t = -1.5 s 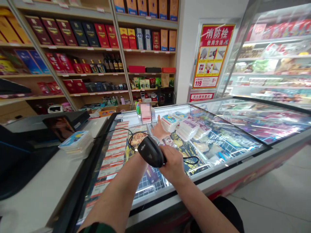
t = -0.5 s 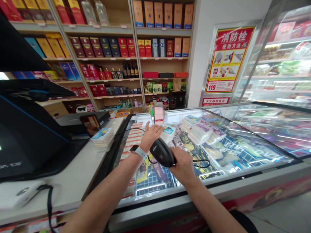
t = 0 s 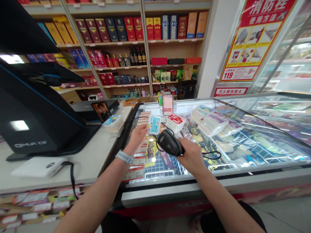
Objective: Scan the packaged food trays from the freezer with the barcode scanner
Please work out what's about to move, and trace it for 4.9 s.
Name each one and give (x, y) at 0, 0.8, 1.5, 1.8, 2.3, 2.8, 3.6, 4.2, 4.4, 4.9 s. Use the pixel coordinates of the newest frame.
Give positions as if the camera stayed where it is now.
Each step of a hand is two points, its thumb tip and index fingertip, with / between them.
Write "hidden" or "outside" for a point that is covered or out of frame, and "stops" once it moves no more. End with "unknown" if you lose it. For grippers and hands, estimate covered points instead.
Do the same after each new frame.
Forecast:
blue-label food tray: (155, 124) (152, 128) (151, 128) (137, 127) (135, 129) (134, 127) (134, 127) (134, 127) (134, 127) hidden
red-label food tray: (175, 120) (175, 120) (175, 120) (175, 120) (175, 120) (175, 120) (162, 120) (152, 127) (153, 127) (145, 125)
left hand: (150, 127)/(153, 126) (146, 130)/(149, 129) (145, 130)/(148, 128) (133, 128)/(133, 125) (139, 135)/(136, 132) (153, 130)/(152, 120) (157, 123)/(158, 121) (150, 129)/(151, 128) (150, 129)/(151, 129) (142, 126)/(142, 125)

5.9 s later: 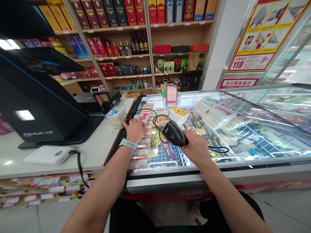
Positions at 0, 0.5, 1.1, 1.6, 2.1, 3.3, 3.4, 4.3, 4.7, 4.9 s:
red-label food tray: (144, 118) (138, 118) (136, 118) (136, 118) (136, 118) hidden hidden hidden hidden hidden
yellow-label food tray: (180, 113) (180, 113) (180, 113) (179, 114) (157, 118) (136, 116) (135, 116) stops
purple-label food tray: hidden hidden hidden hidden (178, 115) (178, 115) (178, 115) (178, 115) (161, 114) (156, 119)
left hand: (144, 125)/(141, 119) (141, 124)/(134, 122) (160, 119)/(160, 108) (171, 116)/(174, 112) (154, 119)/(155, 118) unknown

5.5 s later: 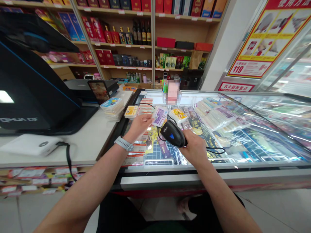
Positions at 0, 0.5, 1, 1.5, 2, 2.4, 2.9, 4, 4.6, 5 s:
black barcode scanner: (173, 134) (173, 133) (174, 133) (175, 132) (177, 131) (177, 131) (177, 123) (177, 123) (176, 126) (177, 126)
purple-label food tray: (159, 116) (148, 114) (149, 113) (150, 112) (150, 112) (150, 112) (150, 112) (150, 112) (150, 112) hidden
yellow-label food tray: (179, 114) (179, 114) (179, 114) (179, 114) (179, 115) (166, 117) (158, 108) (160, 108) (148, 101) (148, 110)
left hand: (156, 119)/(157, 119) (148, 117)/(146, 115) (154, 119)/(151, 117) (166, 117)/(167, 111) (180, 123)/(180, 121) (162, 117)/(164, 115) (154, 117)/(150, 115) (159, 119)/(155, 117) (145, 112)/(140, 109) (147, 117)/(147, 115)
right hand: (179, 142)/(179, 137) (181, 142)/(179, 136) (182, 141)/(180, 136) (184, 139)/(181, 134) (185, 139)/(182, 134) (184, 139)/(182, 134) (185, 131)/(182, 126) (183, 132)/(183, 129) (181, 133)/(181, 128) (183, 135)/(184, 129)

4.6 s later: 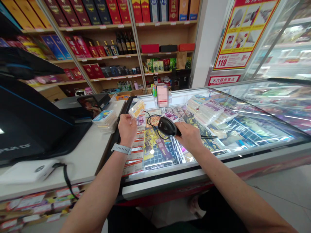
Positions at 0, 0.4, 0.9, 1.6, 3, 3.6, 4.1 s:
black barcode scanner: (169, 127) (170, 127) (174, 121) (179, 118) (171, 125) (170, 125) (173, 123)
yellow-label food tray: (137, 109) (139, 117) (141, 119) (141, 119) (141, 119) (141, 119) hidden
purple-label food tray: hidden hidden hidden (158, 117) (155, 114) (153, 114) (139, 117)
left hand: (137, 119)/(132, 117) (140, 124)/(140, 121) (170, 122)/(170, 119) (152, 115)/(152, 115) (155, 123)/(154, 118) (155, 122)/(154, 118) (135, 123)/(137, 117)
right hand: (175, 133)/(174, 128) (177, 134)/(177, 129) (183, 129)/(180, 119) (187, 130)/(185, 121) (178, 134)/(175, 129) (178, 134)/(175, 130) (181, 132)/(178, 125)

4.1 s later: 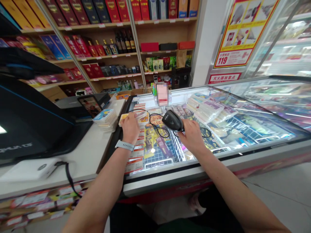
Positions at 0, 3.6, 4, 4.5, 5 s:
black barcode scanner: (173, 121) hidden hidden (178, 125) (178, 127)
blue-label food tray: hidden (192, 99) (188, 101) (187, 102) (186, 104)
left hand: (135, 121)/(137, 116) (184, 116)/(182, 101) (181, 119)/(177, 104) (183, 114)/(178, 100) (181, 111)/(181, 106)

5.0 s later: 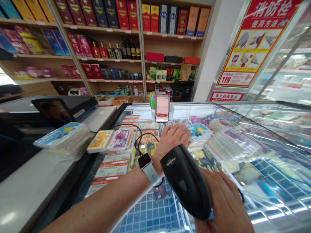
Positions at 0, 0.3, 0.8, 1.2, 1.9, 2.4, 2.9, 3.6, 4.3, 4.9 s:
black barcode scanner: (186, 181) (188, 184) (181, 175) (173, 178) (171, 178) (171, 180) (172, 179) (181, 173) (178, 173) (173, 172)
blue-label food tray: (198, 132) (195, 134) (139, 140) (140, 146) (141, 145) (97, 133) (97, 141) stops
blue-label food tray: hidden hidden (196, 132) (196, 132) (196, 132) (196, 132) (196, 132) (196, 132) (165, 141) (140, 143)
left hand: (189, 141)/(189, 133) (180, 142)/(182, 135) (137, 151)/(136, 148) (138, 158)/(136, 152) (138, 159)/(135, 155) (91, 145)/(91, 139) (96, 150)/(100, 150) (187, 145)/(189, 128) (156, 149)/(158, 149) (127, 151)/(135, 151)
right hand: (197, 199)/(193, 172) (199, 202)/(196, 175) (194, 195)/(190, 177) (186, 198)/(180, 187) (184, 199)/(179, 192) (185, 198)/(179, 188) (187, 199)/(180, 189) (193, 194)/(189, 182) (192, 195)/(187, 182) (184, 192)/(181, 182)

